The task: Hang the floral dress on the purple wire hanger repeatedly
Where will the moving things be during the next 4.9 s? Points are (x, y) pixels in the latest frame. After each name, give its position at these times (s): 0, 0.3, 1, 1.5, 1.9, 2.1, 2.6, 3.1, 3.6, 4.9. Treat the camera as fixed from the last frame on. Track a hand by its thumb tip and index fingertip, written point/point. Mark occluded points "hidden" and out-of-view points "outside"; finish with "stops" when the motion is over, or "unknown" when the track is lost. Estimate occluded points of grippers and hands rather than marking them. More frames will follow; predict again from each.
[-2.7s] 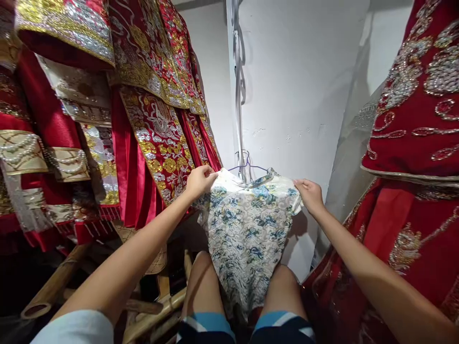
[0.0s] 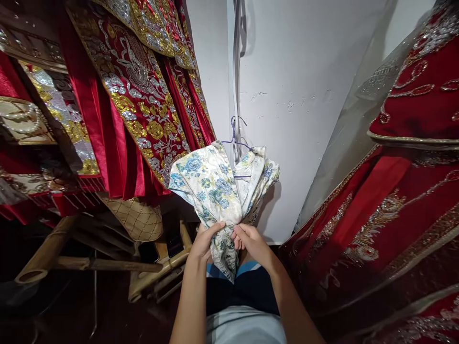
white and blue floral dress: (224, 201) (226, 200) (230, 199) (232, 197) (230, 199) (235, 198) (238, 204) (234, 193) (243, 194) (249, 236)
right hand: (235, 224)/(233, 239) (245, 225)/(245, 238) (243, 223)/(241, 234) (241, 221)/(236, 229) (241, 188)/(236, 192) (238, 160)/(234, 161) (236, 157)/(233, 165) (236, 175)/(238, 183) (242, 197)/(241, 206) (241, 205)/(237, 207)

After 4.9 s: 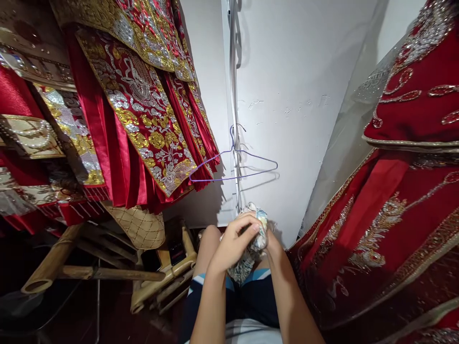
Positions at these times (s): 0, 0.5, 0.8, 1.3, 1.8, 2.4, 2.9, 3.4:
white and blue floral dress: (250, 244) (238, 248) (245, 238) (228, 222) (234, 219) (234, 221) (240, 214) (240, 212)
left hand: (259, 223)/(263, 233) (243, 196)/(249, 188) unknown

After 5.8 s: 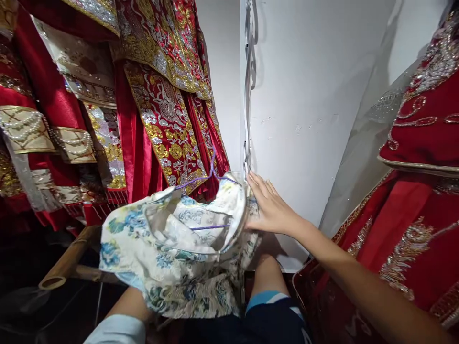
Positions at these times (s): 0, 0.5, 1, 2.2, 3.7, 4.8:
white and blue floral dress: (186, 250) (214, 236) (236, 213) (244, 217) (243, 215) (239, 219)
purple wire hanger: hidden hidden (243, 157) (251, 170) stops
right hand: (242, 225)/(246, 175) (247, 225)/(250, 184) (253, 182)/(254, 159) (263, 235)/(260, 224) (259, 235)/(257, 226) (262, 232)/(260, 236)

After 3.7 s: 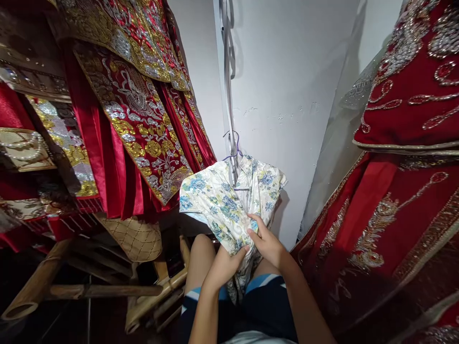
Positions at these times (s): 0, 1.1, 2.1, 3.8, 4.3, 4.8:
white and blue floral dress: (232, 210) (229, 214) (230, 209) (237, 208) (243, 231) (241, 252)
left hand: (249, 246)/(243, 226) (237, 245)/(230, 229) (243, 240)/(243, 247) (193, 178)/(196, 185) (228, 200)/(225, 206) (248, 214)/(247, 203)
right hand: (249, 228)/(247, 219) (251, 224)/(250, 229) (244, 204)/(244, 208) (239, 216)/(240, 216) (246, 226)/(250, 231) (243, 189)/(230, 213)

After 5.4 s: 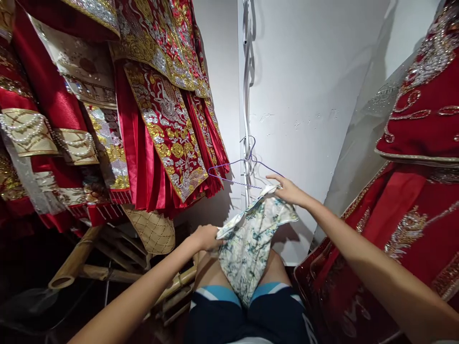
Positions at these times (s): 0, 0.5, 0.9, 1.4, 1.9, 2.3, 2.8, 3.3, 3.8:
white and blue floral dress: (250, 239) (245, 225) (247, 227) (252, 220) (250, 223) (247, 219) (245, 217) (253, 226) (254, 217)
left hand: (227, 245)/(222, 243) (219, 207)/(210, 216) (216, 209)/(217, 211) (218, 183)/(223, 183) (208, 191)/(212, 184) (204, 186)/(208, 180) (208, 174)/(206, 175) (226, 167)/(224, 175) (220, 169)/(216, 177)
right hand: (269, 192)/(263, 185) (270, 185)/(264, 180) (275, 189)/(273, 193) (282, 188)/(286, 195) (283, 193)/(280, 197) (284, 192)/(282, 196) (280, 195)/(281, 199) (292, 193)/(288, 174) (274, 162)/(264, 178)

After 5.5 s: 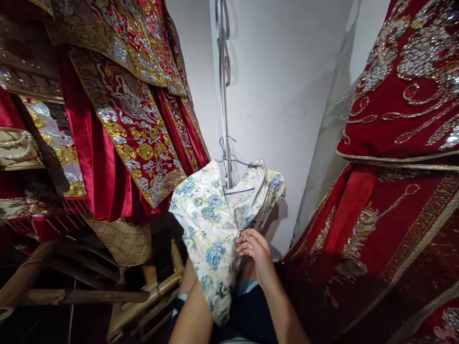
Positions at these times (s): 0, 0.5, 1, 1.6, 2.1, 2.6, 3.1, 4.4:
white and blue floral dress: (219, 222) (220, 220) (221, 224) (221, 213) (222, 210) (226, 210) (226, 214) (226, 215)
right hand: (245, 233)/(242, 237) (232, 237)/(235, 242) (244, 239)/(242, 245) (228, 221)/(228, 227) (230, 158)/(232, 167) (232, 196)/(232, 197) (234, 196)/(234, 198) (237, 182)/(239, 183)

